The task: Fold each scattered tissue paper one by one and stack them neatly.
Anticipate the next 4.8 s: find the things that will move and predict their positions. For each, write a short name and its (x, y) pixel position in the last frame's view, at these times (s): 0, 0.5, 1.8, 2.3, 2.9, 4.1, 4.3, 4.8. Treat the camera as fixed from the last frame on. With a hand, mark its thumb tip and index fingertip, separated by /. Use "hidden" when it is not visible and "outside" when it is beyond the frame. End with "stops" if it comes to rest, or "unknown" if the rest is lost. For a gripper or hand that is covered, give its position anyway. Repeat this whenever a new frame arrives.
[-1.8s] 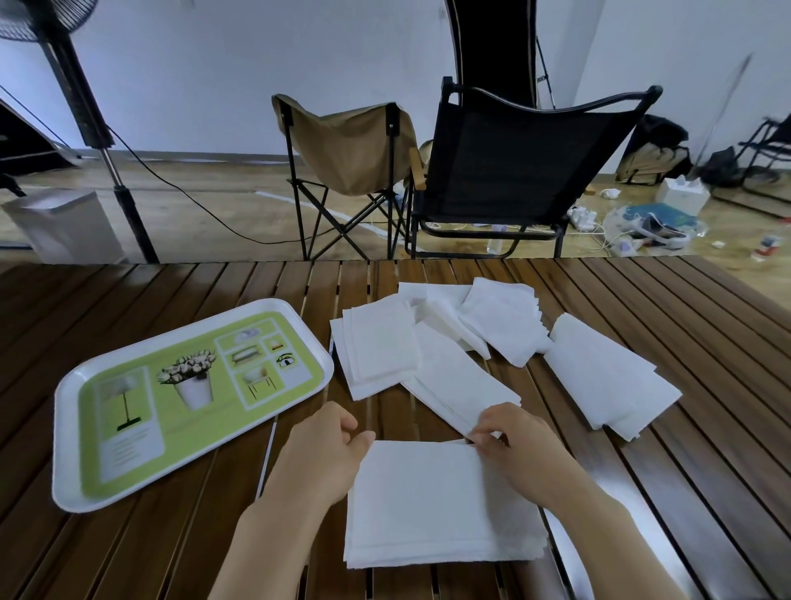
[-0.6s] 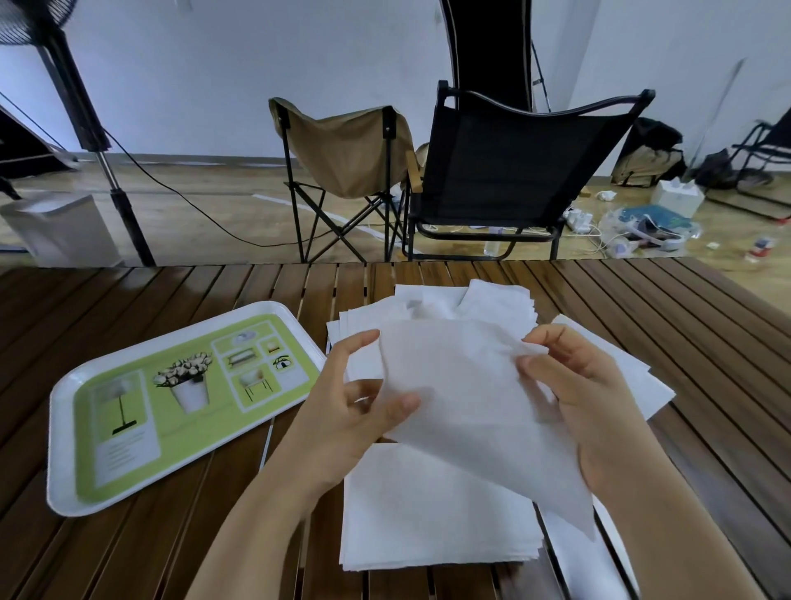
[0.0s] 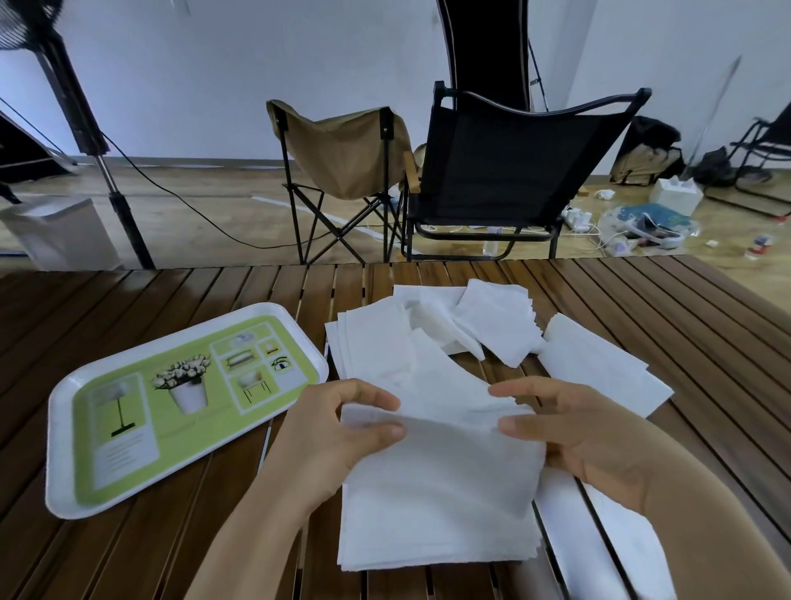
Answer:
white rectangular tissue: (442, 458) (429, 456) (434, 502) (434, 502) hidden hidden hidden hidden
white rectangular tissue: (442, 377) (442, 377) (442, 377) (459, 400) (431, 460) (432, 501) (432, 501) hidden
white rectangular tissue: hidden hidden hidden hidden (441, 382) (450, 389) (460, 400) (443, 437)
left hand: (410, 425)/(401, 408) (391, 410)/(388, 419) (375, 427)/(365, 421) (391, 418)/(364, 358) (384, 438)/(379, 452) (373, 428)/(363, 391) (394, 430)/(382, 349) (386, 398)/(379, 396)
right hand: (498, 435)/(483, 397) (508, 434)/(508, 439) (469, 432)/(469, 461) (501, 385)/(491, 382) (483, 435)/(480, 426) (508, 403)/(490, 401) (494, 392)/(478, 392) (491, 381)/(489, 377)

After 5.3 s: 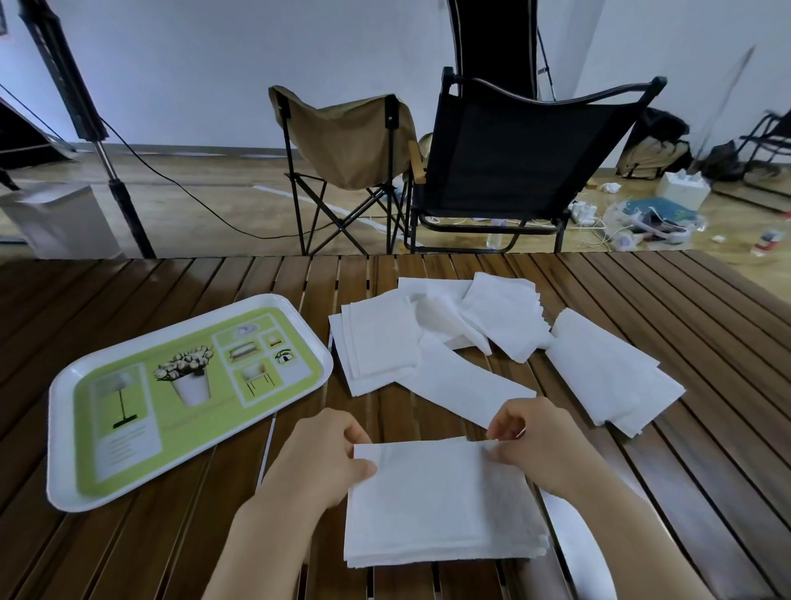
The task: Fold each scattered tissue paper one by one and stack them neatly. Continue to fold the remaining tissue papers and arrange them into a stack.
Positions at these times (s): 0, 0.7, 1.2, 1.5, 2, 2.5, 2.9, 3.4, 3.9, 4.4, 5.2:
white rectangular tissue: (463, 384) (462, 381) (453, 400) (445, 443) (443, 498) stops
white rectangular tissue: (599, 364) (599, 364) (599, 364) (599, 364) (599, 364) (599, 364) (583, 356) (539, 387) (524, 400) (508, 347) (469, 393)
small bunch of square tissues: hidden hidden hidden hidden hidden hidden hidden (506, 352) (493, 366) (482, 336) (483, 336)
left hand: (375, 458)/(369, 442) (375, 407)/(377, 395) (410, 394)/(409, 368) (394, 401)/(385, 429) (381, 476)/(360, 475) (381, 464)/(348, 455) (372, 434)/(352, 435) (380, 440)/(358, 424) (382, 433)/(361, 412) (395, 407)/(388, 380) (402, 416)/(386, 370)
right hand: (491, 448)/(488, 440) (505, 417)/(500, 416) (488, 369)/(478, 367) (489, 395)/(491, 390) (482, 453)/(488, 448) (531, 414)/(540, 403) (573, 383)/(613, 356) (544, 438)/(542, 417) (540, 433)/(537, 409) (537, 380)/(536, 378) (513, 379)/(511, 383)

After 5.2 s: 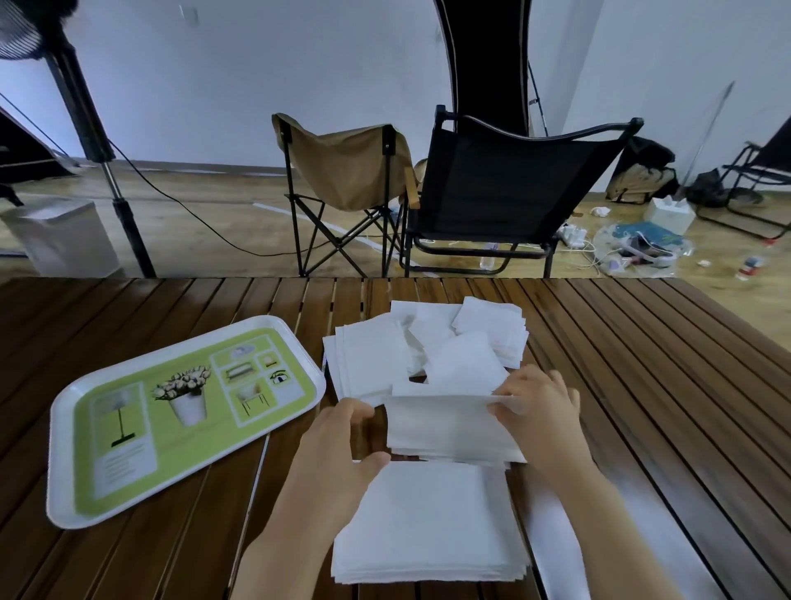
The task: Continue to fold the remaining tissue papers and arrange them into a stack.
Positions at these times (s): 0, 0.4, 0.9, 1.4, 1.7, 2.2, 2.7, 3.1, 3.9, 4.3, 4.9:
white rectangular tissue: (451, 417) (431, 432) (430, 512) (428, 515) (428, 515) (428, 515) (428, 515) (428, 515) hidden hidden hidden
white rectangular tissue: hidden hidden (451, 418) (451, 418) (447, 417) (451, 416) (462, 412) (457, 380) (425, 511) (428, 517) (427, 519)
left hand: (388, 439)/(374, 394) (403, 418)/(390, 429) (379, 483)/(370, 488) (365, 441)/(353, 450) (357, 438)/(348, 441) (364, 439)/(356, 435) (372, 432)/(365, 421) (404, 404)/(350, 362) (374, 506)/(367, 512) (362, 504)/(350, 526) (348, 493)/(331, 510)
right hand: (495, 403)/(493, 407) (471, 407)/(473, 424) (478, 473)/(497, 477) (502, 450)/(483, 431) (490, 447)/(491, 451) (498, 440)/(509, 436) (507, 410)/(507, 405) (503, 389)/(494, 387) (486, 513)/(484, 435) (489, 505)/(490, 460) (512, 451)/(518, 447)

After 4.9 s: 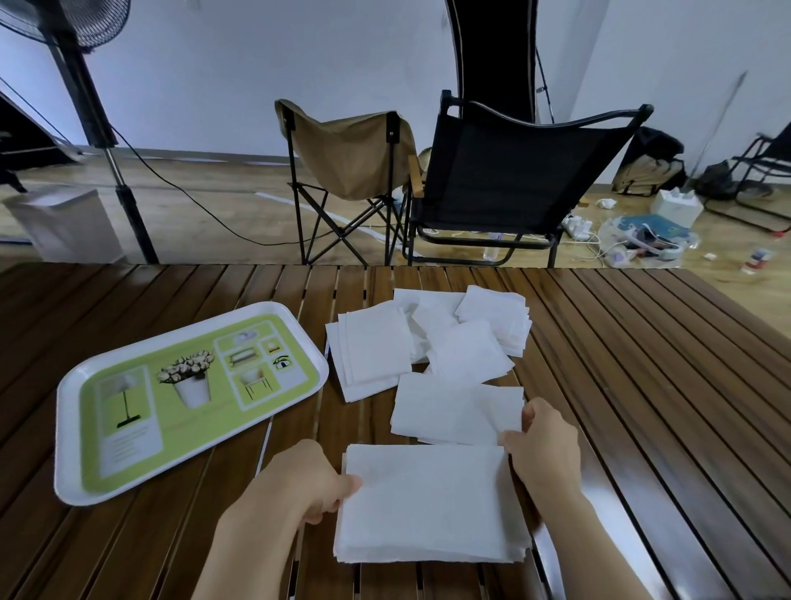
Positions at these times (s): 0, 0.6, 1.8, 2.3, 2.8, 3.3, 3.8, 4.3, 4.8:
white rectangular tissue: (457, 407) (466, 375) (430, 502) (429, 503) (429, 503) hidden hidden hidden hidden
white rectangular tissue: hidden hidden (454, 408) (454, 408) (449, 364) (443, 450) (432, 504) stops
white square tissue: hidden hidden hidden hidden (472, 410) (472, 410) (472, 410) (472, 410) (483, 387)
left hand: (351, 474)/(334, 492) (376, 395)/(356, 392) (381, 443)/(369, 430) (370, 419)/(368, 417) (388, 373)/(376, 387) (389, 431)/(385, 430) (373, 478)/(358, 474) (356, 464)/(332, 475) (388, 385)/(376, 395)
right hand: (514, 437)/(520, 432) (521, 356)/(517, 365) (500, 484)/(517, 495) (502, 433)/(514, 449) (492, 367)/(529, 381) (483, 451)/(489, 403) (486, 500)/(489, 461) (484, 440)/(514, 451) (492, 391)/(511, 403)

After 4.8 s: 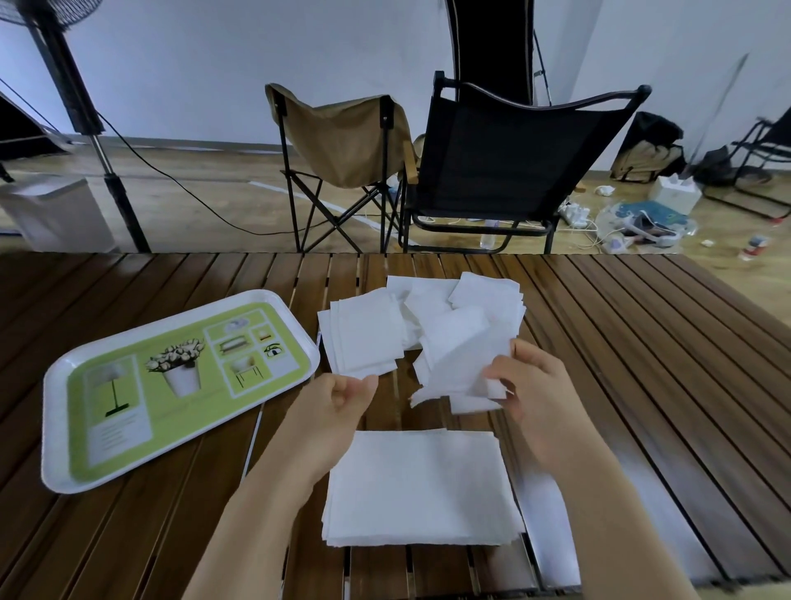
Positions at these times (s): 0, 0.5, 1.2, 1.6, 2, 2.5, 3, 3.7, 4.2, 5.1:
white square tissue: (467, 367) (421, 398) (432, 402) (435, 413) (430, 461) (414, 486) (412, 493) stops
white rectangular tissue: (367, 329) (367, 329) (367, 329) (367, 329) (367, 329) (367, 329) (367, 329) (365, 341) (360, 368) (438, 337)
left hand: (376, 370)/(366, 381) (394, 389)/(391, 372) (397, 414)/(400, 379) (404, 386)/(398, 376) (389, 421)/(391, 418) (368, 451)/(360, 445) (346, 395)/(335, 425) (373, 381)/(363, 372) (365, 424)/(348, 416) (381, 317)/(398, 318)
right hand: (482, 375)/(501, 387) (465, 431)/(455, 403) (464, 407)/(456, 359) (467, 393)/(462, 386) (453, 426)/(456, 434) (448, 431)/(449, 433) (457, 415)/(462, 407) (452, 408)/(455, 397) (464, 412)/(467, 404) (486, 337)/(445, 361)

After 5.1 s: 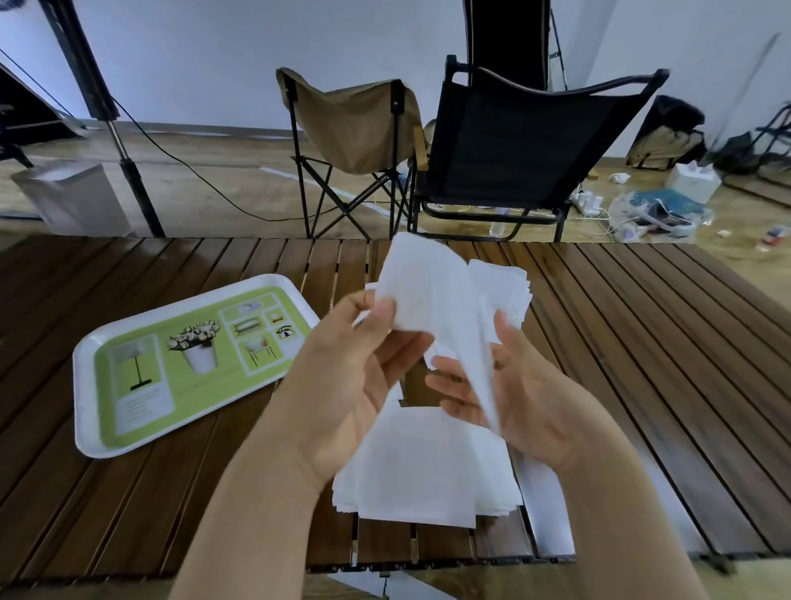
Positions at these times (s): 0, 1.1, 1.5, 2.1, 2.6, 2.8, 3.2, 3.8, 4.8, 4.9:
white rectangular tissue: (442, 315) (425, 458) (429, 462) (429, 462) (429, 462) (429, 462) (429, 462) hidden hidden hidden
white rectangular tissue: hidden (365, 352) (365, 352) (365, 350) (363, 329) (370, 301) (423, 389) (427, 460) stops
white rectangular tissue: hidden hidden hidden hidden (359, 381) (359, 381) (359, 381) (359, 381) (359, 362) (357, 359)
left hand: (390, 299)/(406, 300) (346, 405)/(324, 422) (362, 411)/(362, 389) (364, 397)/(360, 398) (339, 350)/(343, 347) (327, 302)/(359, 297) (352, 334)/(394, 348) (383, 447)/(376, 451) (346, 378)/(335, 385) (340, 356)/(335, 363)
right hand: (490, 320)/(450, 344) (464, 431)/(474, 398) (477, 400)/(481, 383) (479, 399)/(480, 388) (480, 388)/(482, 374) (450, 356)/(471, 341) (450, 394)/(452, 365) (472, 454)/(489, 450) (493, 412)/(503, 419) (491, 393)/(499, 389)

